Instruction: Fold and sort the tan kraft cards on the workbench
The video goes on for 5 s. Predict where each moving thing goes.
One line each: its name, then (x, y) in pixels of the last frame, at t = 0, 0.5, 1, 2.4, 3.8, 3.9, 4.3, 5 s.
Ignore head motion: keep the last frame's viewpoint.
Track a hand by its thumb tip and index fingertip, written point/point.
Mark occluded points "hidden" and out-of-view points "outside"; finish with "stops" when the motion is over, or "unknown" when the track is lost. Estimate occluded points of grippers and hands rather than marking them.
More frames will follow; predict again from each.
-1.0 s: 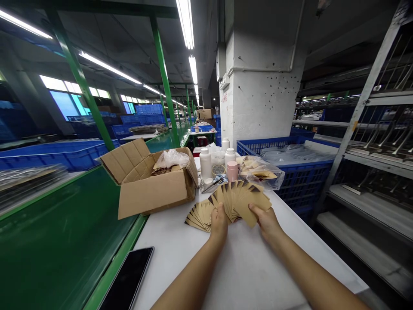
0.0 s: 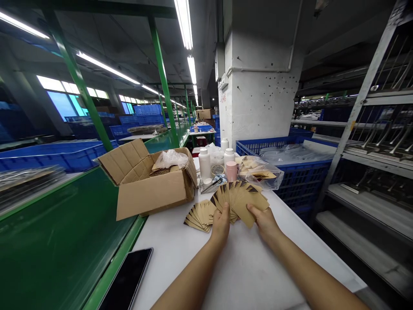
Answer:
fanned bunch of tan kraft cards: (240, 199) (239, 198) (238, 197) (233, 198) (253, 202) (253, 204) (255, 205) (255, 208)
left hand: (229, 201)/(233, 201) (231, 204)/(231, 200) (234, 205)/(233, 200) (236, 207)/(229, 200) (230, 217)/(236, 216) (228, 215)/(233, 215) (236, 225)/(243, 221) (194, 206)/(198, 201)
right hand: (248, 203)/(249, 197) (247, 203)/(251, 197) (246, 203)/(249, 198) (253, 200)/(258, 204) (257, 206)/(261, 200) (257, 206)/(264, 199) (257, 206)/(267, 191) (221, 214)/(220, 214)

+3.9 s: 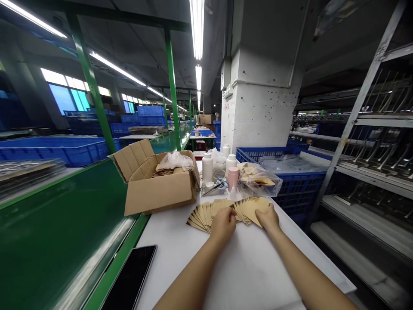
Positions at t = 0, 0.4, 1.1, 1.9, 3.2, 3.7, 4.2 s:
left hand: (231, 217)/(236, 217) (239, 226)/(245, 223) (199, 206)/(203, 201) (208, 209)/(208, 206) (209, 204)/(209, 202) (222, 216)/(227, 213) (147, 290)/(138, 252)
right hand: (258, 210)/(264, 204) (258, 210)/(268, 196) (225, 215)/(224, 216) (226, 219)/(227, 218) (223, 222)/(223, 219) (229, 215)/(227, 213) (233, 212)/(232, 213)

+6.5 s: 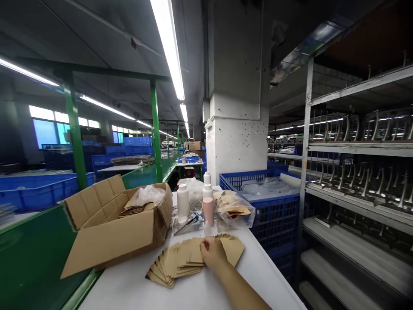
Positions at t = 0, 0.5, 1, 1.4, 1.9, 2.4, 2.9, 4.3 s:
right hand: (203, 245)/(200, 249) (203, 245)/(200, 250) (203, 245)/(200, 250) (204, 243)/(202, 248) (199, 249)/(194, 254) (195, 251)/(192, 256) (207, 255)/(202, 258) (211, 252)/(212, 252)

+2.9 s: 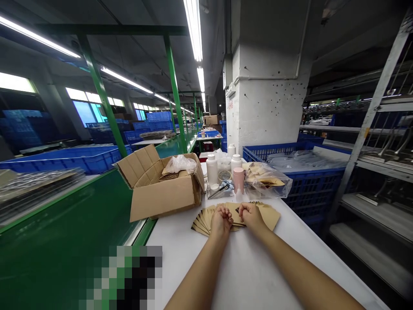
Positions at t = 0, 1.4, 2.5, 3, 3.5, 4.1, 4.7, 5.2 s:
single tan kraft card: hidden (233, 211) (224, 206) (240, 221) (239, 222) (239, 223) stops
left hand: (228, 215)/(223, 212) (226, 217)/(226, 219) (224, 207)/(227, 212) (235, 221)/(242, 210) (234, 222)/(242, 213) (234, 222)/(238, 218) (236, 217)/(238, 220) (234, 209)/(233, 217)
right hand: (244, 214)/(239, 216) (245, 212)/(245, 212) (229, 218)/(226, 220) (242, 204)/(238, 198) (242, 204)/(240, 202) (243, 205)/(239, 203) (243, 205)/(240, 204) (240, 207)/(237, 206)

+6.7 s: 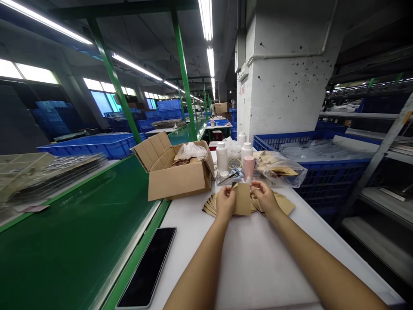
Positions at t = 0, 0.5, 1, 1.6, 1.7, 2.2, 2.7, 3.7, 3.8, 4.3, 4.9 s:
single tan kraft card: (242, 199) (236, 198) (242, 200) (250, 199) (250, 200) (247, 201) hidden hidden hidden hidden hidden
left hand: (234, 192)/(234, 191) (227, 193)/(227, 189) (233, 197)/(236, 193) (247, 207)/(245, 192) (249, 209)/(245, 193) (247, 208)/(245, 194) (246, 209)/(244, 195) (242, 209)/(239, 190) (242, 210)/(239, 190) (240, 203)/(232, 186) (237, 203)/(229, 186)
right hand: (251, 188)/(251, 185) (259, 212)/(258, 205) (260, 205)/(259, 202) (261, 200)/(262, 199) (261, 200)/(262, 199) (252, 202)/(250, 199) unknown

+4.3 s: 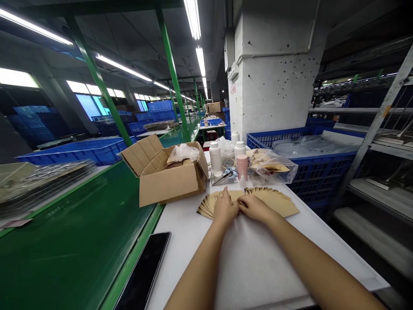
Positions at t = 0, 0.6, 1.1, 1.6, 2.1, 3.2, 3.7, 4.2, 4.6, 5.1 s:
single tan kraft card: hidden hidden (230, 201) (233, 194) (244, 205) (243, 209) (236, 197) (239, 201) (237, 199) (241, 199)
left hand: (234, 203)/(226, 187) (231, 203)/(222, 186) (229, 192)/(221, 186) (231, 196)/(232, 188) (239, 203)/(246, 192) (238, 195)/(240, 200) (226, 196)/(227, 192) (230, 202)/(233, 194) (228, 199)/(231, 195) (234, 203)/(236, 195)
right hand: (240, 206)/(242, 209) (245, 209)/(244, 212) (237, 201)/(234, 202) (239, 195)/(237, 193) (246, 188)/(242, 185) (244, 192)/(243, 194) (251, 201)/(252, 197) (253, 205)/(245, 202) (252, 206)/(250, 206) (254, 202)/(251, 200)

